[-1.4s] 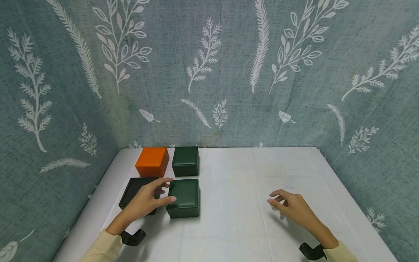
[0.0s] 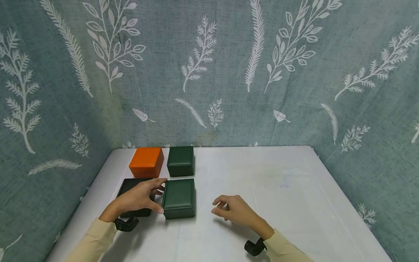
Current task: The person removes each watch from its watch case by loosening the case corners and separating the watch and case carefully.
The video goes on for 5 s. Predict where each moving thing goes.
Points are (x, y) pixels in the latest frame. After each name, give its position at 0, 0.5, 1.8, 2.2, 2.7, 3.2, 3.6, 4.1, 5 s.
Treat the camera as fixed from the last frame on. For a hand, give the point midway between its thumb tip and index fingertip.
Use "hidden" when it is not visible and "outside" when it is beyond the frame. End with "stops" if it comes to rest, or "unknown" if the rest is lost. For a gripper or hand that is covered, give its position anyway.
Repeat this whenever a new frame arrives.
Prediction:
green watch case: (179, 199) (179, 199) (182, 201) (190, 198) (206, 198) (223, 197) (234, 197) (244, 201) (245, 204)
left hand: (162, 192) (162, 193) (164, 195) (173, 193) (188, 193) (204, 193) (216, 192) (226, 196) (227, 197)
right hand: (207, 208) (195, 211) (190, 209) (197, 207) (214, 206) (229, 207) (240, 207) (250, 212) (252, 214)

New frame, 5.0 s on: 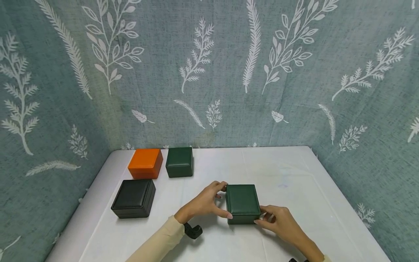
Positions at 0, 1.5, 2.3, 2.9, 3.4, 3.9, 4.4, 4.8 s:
right hand: (250, 214) (246, 200) (246, 198) (246, 194) (247, 192) (247, 187) (247, 180) (248, 175)

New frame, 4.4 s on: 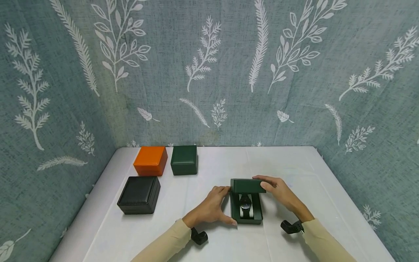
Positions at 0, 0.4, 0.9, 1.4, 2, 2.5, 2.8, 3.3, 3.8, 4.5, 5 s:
right hand: (252, 179) (253, 174) (252, 173) (256, 179) (254, 199) (253, 203) stops

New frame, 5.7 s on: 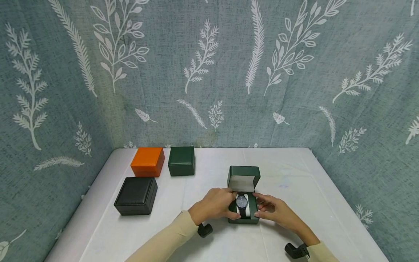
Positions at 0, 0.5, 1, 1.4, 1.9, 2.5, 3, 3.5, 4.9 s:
left hand: (231, 209) (231, 208) (233, 204) (234, 203) (234, 203) (235, 202) stops

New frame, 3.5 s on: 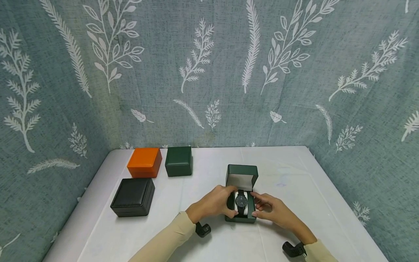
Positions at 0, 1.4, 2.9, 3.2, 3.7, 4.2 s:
black wristwatch: (241, 202) (244, 199) (247, 196) stops
right hand: (246, 202) (239, 199) stops

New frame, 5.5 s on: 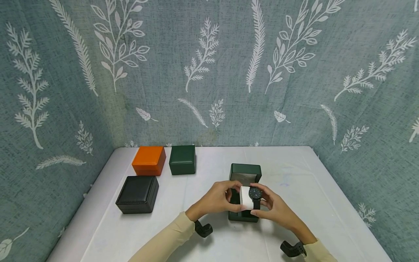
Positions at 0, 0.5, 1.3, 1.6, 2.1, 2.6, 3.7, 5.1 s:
black wristwatch: (255, 195) (257, 195) (275, 196) (281, 197) (287, 196) (283, 196) (284, 198) (285, 199)
right hand: (246, 196) (248, 195) (266, 196) (271, 197) (278, 197) (278, 196) (279, 196) (263, 200)

